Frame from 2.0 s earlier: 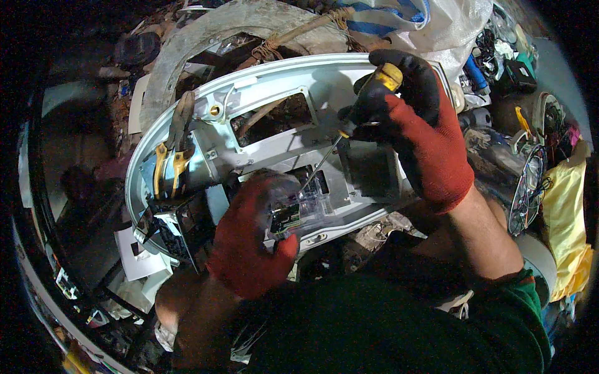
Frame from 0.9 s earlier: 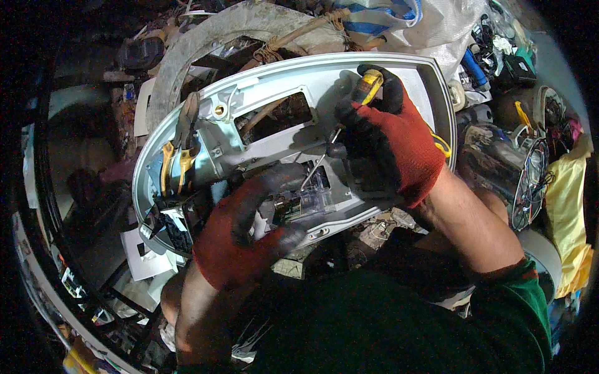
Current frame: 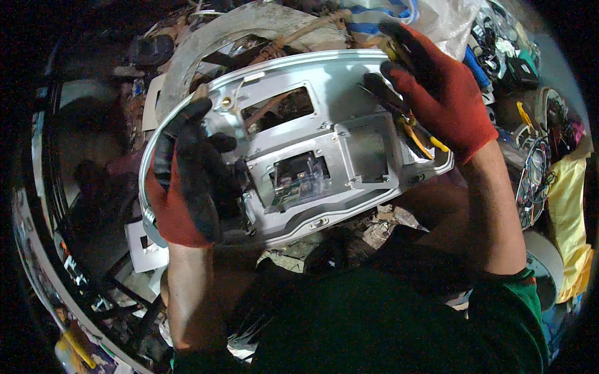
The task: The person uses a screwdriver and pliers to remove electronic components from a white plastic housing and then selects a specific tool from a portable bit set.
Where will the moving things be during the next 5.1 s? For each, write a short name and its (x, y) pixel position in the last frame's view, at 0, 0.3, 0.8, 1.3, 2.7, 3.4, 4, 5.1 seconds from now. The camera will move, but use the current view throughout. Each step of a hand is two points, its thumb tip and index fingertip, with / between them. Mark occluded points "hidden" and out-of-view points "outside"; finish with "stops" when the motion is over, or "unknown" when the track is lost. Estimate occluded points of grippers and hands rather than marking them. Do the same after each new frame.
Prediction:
yellow and black screwdriver: (387, 54) (368, 84) (350, 111) hidden (354, 103) (381, 97) stops
left hand: (188, 136)/(206, 112) (143, 150)/(158, 119) (132, 208)/(123, 186) (229, 208)/(204, 165) (274, 197)/(260, 156) (273, 204)/(259, 147) (269, 206)/(255, 146) (281, 204)/(270, 159)
right hand: (396, 76)/(397, 33) (387, 98)/(373, 61) (345, 114)/(352, 98) (358, 169)/(331, 125) (372, 159)/(354, 117) (415, 134)/(396, 97) (377, 175)/(372, 166) (377, 183)/(375, 166)

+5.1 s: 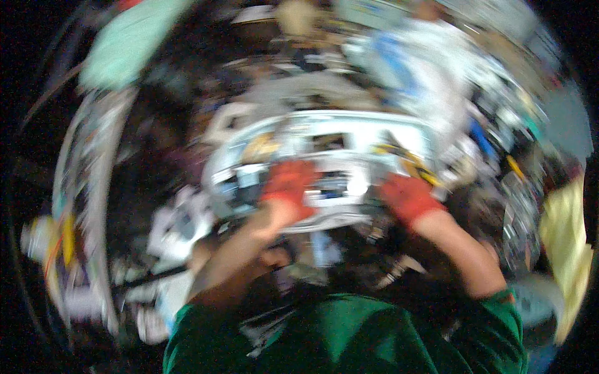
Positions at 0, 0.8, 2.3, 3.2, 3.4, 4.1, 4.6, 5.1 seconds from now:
blue and black bit screwdriver: hidden hidden hidden hidden hidden hidden (424, 24) (422, 110)
left hand: (313, 210)/(316, 174) (231, 219)/(222, 176) (240, 184)/(232, 169) (286, 191)/(281, 177) (290, 186)/(283, 172) (287, 192)/(271, 161) (293, 184)/(281, 156) (281, 190)/(269, 168)
right hand: (383, 200)/(383, 190) (391, 168)/(386, 149) (452, 122)/(448, 105) (441, 169)/(447, 149) (427, 177)/(430, 164) (460, 117)/(443, 102) (430, 22)/(426, 12) (430, 113)/(415, 105)

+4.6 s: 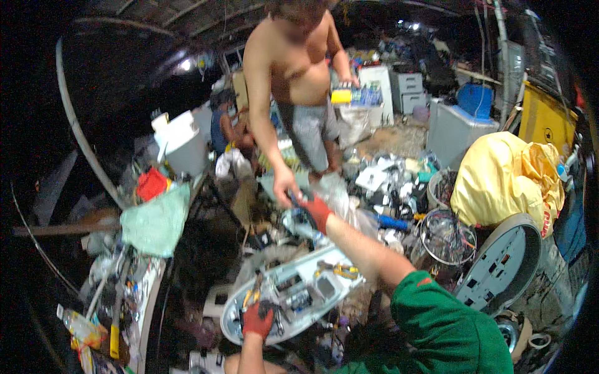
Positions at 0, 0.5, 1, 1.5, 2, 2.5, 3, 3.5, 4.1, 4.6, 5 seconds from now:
blue and black bit screwdriver: (294, 198) (313, 239) (298, 267) (303, 276) (309, 289) (310, 296) (307, 295) (298, 302) (301, 299) (302, 296) hidden
left hand: (273, 312)/(260, 300) (266, 315)/(255, 307) (285, 295)/(279, 286) (286, 315)/(284, 296) (282, 315)/(281, 298) (283, 315)/(282, 297) (286, 314)/(285, 295) (285, 306)/(285, 290) (290, 302)/(282, 281) (291, 299)/(293, 283) (298, 293)/(295, 281)
right hand: (294, 197)/(293, 190) (316, 238)/(308, 239) (300, 269)/(291, 244) (304, 274)/(297, 260) (314, 291)/(307, 275) (312, 302)/(302, 290) (310, 296)/(302, 287) (305, 302)/(293, 298) (310, 290)/(294, 292) (305, 297)/(296, 284) (304, 301)/(296, 286)

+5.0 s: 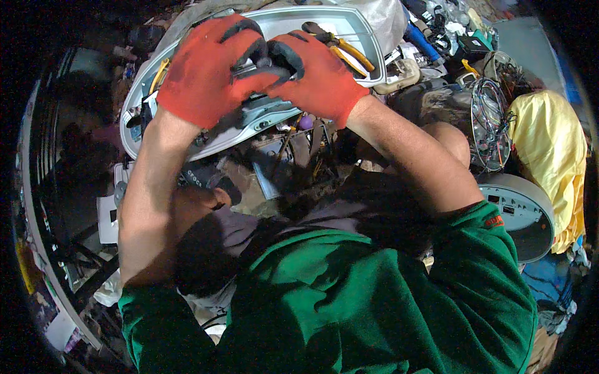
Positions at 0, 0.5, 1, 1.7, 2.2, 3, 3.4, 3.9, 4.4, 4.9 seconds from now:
blue and black bit screwdriver: hidden hidden hidden (278, 75) (282, 74) (295, 60) (297, 65) (292, 47) (282, 47) (288, 29)
left hand: (260, 67)/(264, 38) (258, 72)/(263, 44) (260, 75)/(269, 41) (250, 88)/(240, 59) (272, 106)/(266, 101) (268, 116)/(251, 103) (260, 126)/(252, 113) (251, 119)/(234, 91) (243, 102)/(231, 79) (229, 93)/(218, 70)
right hand: (268, 88)/(262, 52) (276, 84)/(267, 58) (281, 90)/(271, 50) (286, 84)/(271, 45) (295, 75)/(269, 44) (318, 35)/(302, 18) (323, 33)/(309, 19) (314, 39)/(304, 17) (269, 70)/(266, 55) (259, 52)/(257, 38)

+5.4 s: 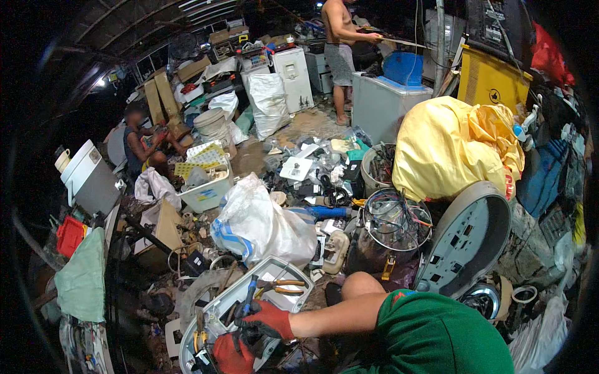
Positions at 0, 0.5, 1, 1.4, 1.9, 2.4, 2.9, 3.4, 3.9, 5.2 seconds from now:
blue and black bit screwdriver: (248, 304) (250, 282) (218, 318) (223, 306) (239, 305) (248, 307) (245, 310) (244, 318) hidden hidden
left hand: (241, 341)/(231, 333) (258, 355)/(246, 343) (229, 337)/(218, 326) (223, 322)/(215, 314) (238, 320)/(241, 308) (245, 321)/(250, 311) (244, 322)/(248, 313) (247, 328)/(251, 317) (238, 323)/(243, 313) (244, 326)/(250, 317)
right hand: (241, 320)/(238, 317) (246, 303)/(242, 293) (228, 329)/(219, 315) (219, 295)/(209, 264) (238, 301)/(222, 292) (250, 306)/(236, 299) (246, 310)/(233, 300) (247, 318)/(229, 312) (242, 319)/(235, 313) (252, 317)/(234, 313)

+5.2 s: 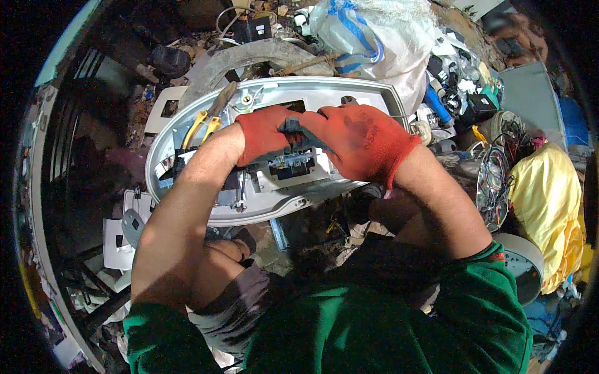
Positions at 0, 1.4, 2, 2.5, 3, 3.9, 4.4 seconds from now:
blue and black bit screwdriver: hidden hidden (300, 118) hidden hidden hidden (285, 124)
left hand: (294, 146)/(311, 139) (271, 132)/(280, 114) (294, 140)/(298, 124) (293, 140)/(301, 116) (283, 128)/(290, 107) (255, 116)/(262, 100) (262, 137)/(269, 116)
right hand: (329, 147)/(305, 121) (312, 127)/(295, 106) (312, 126)/(291, 103) (320, 141)/(303, 120) (325, 143)/(302, 124) (308, 126)/(290, 92) (295, 127)/(282, 94)

